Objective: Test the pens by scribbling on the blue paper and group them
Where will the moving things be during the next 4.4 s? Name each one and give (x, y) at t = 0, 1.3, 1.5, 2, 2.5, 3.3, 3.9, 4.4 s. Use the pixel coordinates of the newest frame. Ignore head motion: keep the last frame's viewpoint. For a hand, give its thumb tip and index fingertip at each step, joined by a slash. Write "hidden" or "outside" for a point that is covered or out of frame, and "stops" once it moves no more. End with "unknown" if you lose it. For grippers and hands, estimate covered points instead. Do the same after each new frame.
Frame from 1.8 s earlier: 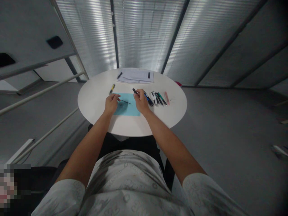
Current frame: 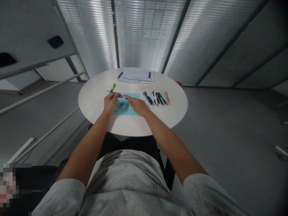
white pen with black grip: (133, 101) (133, 102) (135, 99) (136, 98) (135, 100) (128, 102) (124, 109) (129, 103)
thin pen ink refill: (115, 94) (121, 96) (128, 93) (130, 92) (127, 94) (120, 96) hidden hidden
left hand: (118, 93)/(120, 96) (123, 97)/(124, 101) (125, 99)/(125, 102) (116, 102)/(113, 101) (115, 100)/(113, 103) (109, 91)/(112, 97) (113, 92)/(114, 98) (117, 89)/(120, 97)
right hand: (128, 100)/(124, 96) (127, 101)/(125, 98) (130, 96)/(128, 96) (131, 95)/(130, 96) (129, 97)/(128, 99) (121, 102)/(120, 97) (119, 108)/(114, 104) (123, 101)/(120, 96)

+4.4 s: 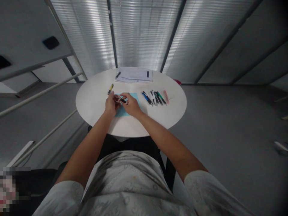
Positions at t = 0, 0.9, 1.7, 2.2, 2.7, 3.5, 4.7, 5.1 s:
left hand: (116, 90)/(118, 97) (117, 92)/(118, 93) (120, 95)/(120, 97) (122, 95)/(123, 97) (121, 95)/(121, 98) (124, 104)/(124, 105) (121, 97)/(120, 98) (119, 100)/(120, 100)
right hand: (122, 102)/(119, 97) (125, 99)/(119, 93) (125, 100)/(120, 96) (124, 100)/(123, 99) (124, 100)/(123, 99) (126, 98)/(126, 99) (125, 101)/(121, 97) (126, 102)/(122, 98)

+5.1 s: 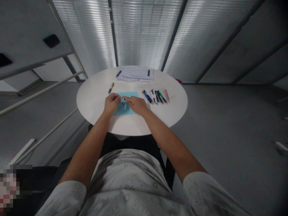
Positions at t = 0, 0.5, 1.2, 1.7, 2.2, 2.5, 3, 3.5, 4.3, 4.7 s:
right hand: (126, 101)/(122, 97) (126, 101)/(123, 98) (127, 101)/(125, 99) (127, 100)/(124, 98) (127, 99)/(125, 97) (128, 100)/(124, 98) (129, 101)/(126, 98) (127, 100)/(125, 97) (126, 98)/(129, 101) (127, 98)/(129, 102)

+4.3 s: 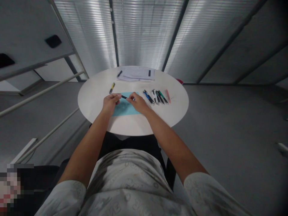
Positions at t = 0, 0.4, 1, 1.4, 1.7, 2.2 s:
white pen with black grip: (129, 99) (129, 99) (127, 99) (127, 94) (133, 94) (137, 90)
left hand: (122, 96)/(120, 97) (121, 95)/(119, 96) (119, 94)/(118, 94) (119, 93)/(116, 95) (124, 98)/(122, 97) (111, 97)/(109, 95)
right hand: (127, 98)/(129, 101) (127, 97)/(129, 102) (125, 99)/(129, 101) (135, 87)/(129, 93) (141, 82)/(133, 91) (150, 80)/(137, 89)

